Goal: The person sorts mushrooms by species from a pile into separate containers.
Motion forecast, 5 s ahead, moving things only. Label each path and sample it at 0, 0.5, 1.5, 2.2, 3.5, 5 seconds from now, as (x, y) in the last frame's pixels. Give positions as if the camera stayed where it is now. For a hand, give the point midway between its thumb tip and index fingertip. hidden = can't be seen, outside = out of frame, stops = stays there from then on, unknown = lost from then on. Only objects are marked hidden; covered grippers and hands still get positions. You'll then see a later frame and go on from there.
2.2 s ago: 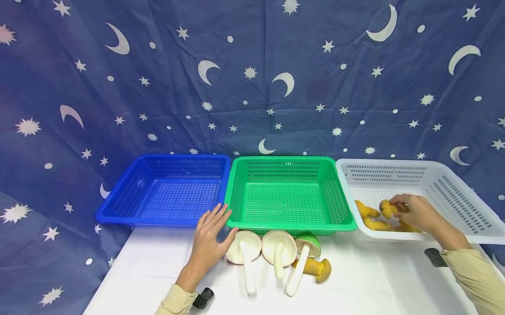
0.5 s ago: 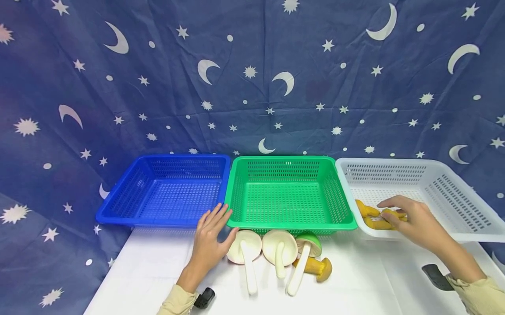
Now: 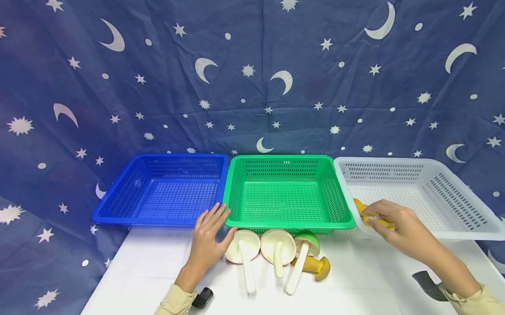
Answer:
yellow-brown mushroom with thick stem: (314, 267) (314, 267) (312, 267) (320, 266) (359, 232) (372, 186)
right hand: (364, 220) (347, 235) (312, 273) (320, 269) (365, 238) (372, 191)

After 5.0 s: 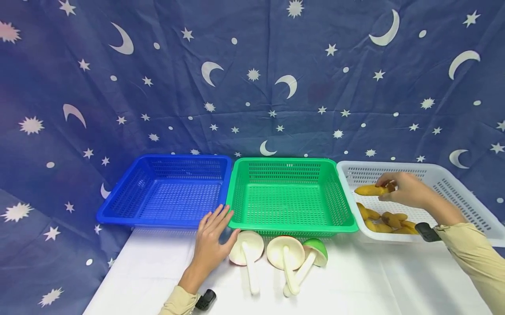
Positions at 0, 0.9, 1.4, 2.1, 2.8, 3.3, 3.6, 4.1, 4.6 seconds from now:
red-capped mushroom with straight white stem: (249, 259) (249, 259) (249, 259) (249, 259) (249, 259) (247, 263) (240, 262) (236, 256) (230, 246)
left hand: (236, 221) (236, 221) (236, 221) (232, 239) (249, 264) (247, 273) (241, 275) (235, 269) (229, 262)
right hand: (375, 194) (370, 203) (370, 204) (348, 220) (343, 225) stops

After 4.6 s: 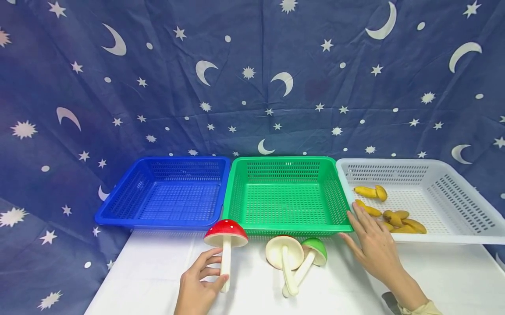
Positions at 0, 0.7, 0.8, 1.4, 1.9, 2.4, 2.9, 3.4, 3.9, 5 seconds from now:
red-capped mushroom with straight white stem: (226, 247) (206, 218) (204, 215) (201, 185) (201, 180) (205, 186) (206, 190) stops
left hand: (225, 263) (205, 234) (204, 228) (200, 197) (201, 190) (203, 194) (205, 197) (205, 203) (211, 200) (240, 235)

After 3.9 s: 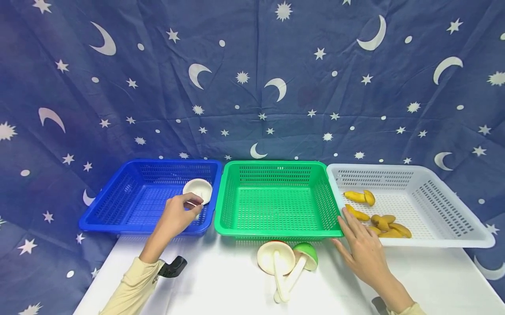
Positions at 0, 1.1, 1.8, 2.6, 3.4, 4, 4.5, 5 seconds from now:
red-capped mushroom with curved white stem: (278, 268) (278, 268) (278, 268) (278, 269) (272, 266) (262, 259) (240, 243) (217, 225)
left hand: (203, 205) (232, 241) (255, 260) (277, 271) (268, 277) (257, 271) (237, 256) (216, 239)

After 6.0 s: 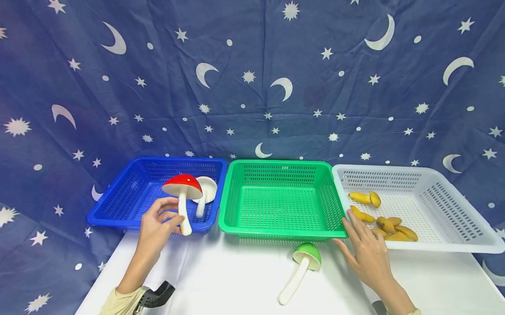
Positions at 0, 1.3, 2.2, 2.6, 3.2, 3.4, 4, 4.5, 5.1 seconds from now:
red-capped mushroom with curved white stem: (182, 198) (168, 188) (171, 197) stops
left hand: (181, 209) (166, 195) (171, 204) (176, 200) (195, 207) (206, 219) (240, 240) (279, 270) (297, 283)

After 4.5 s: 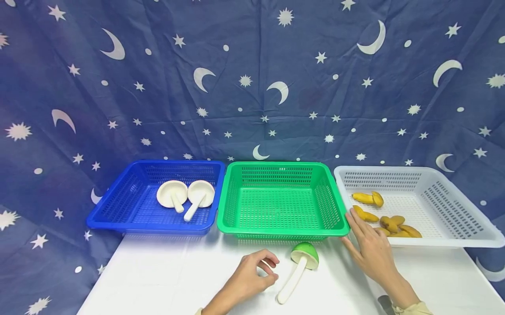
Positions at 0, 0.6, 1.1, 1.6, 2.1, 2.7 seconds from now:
green-capped mushroom with white stem: (300, 268) (301, 269) (305, 273) (293, 251) (277, 216) (269, 197)
left hand: (277, 269) (295, 282) (293, 286) (280, 265) (269, 231) (266, 211)

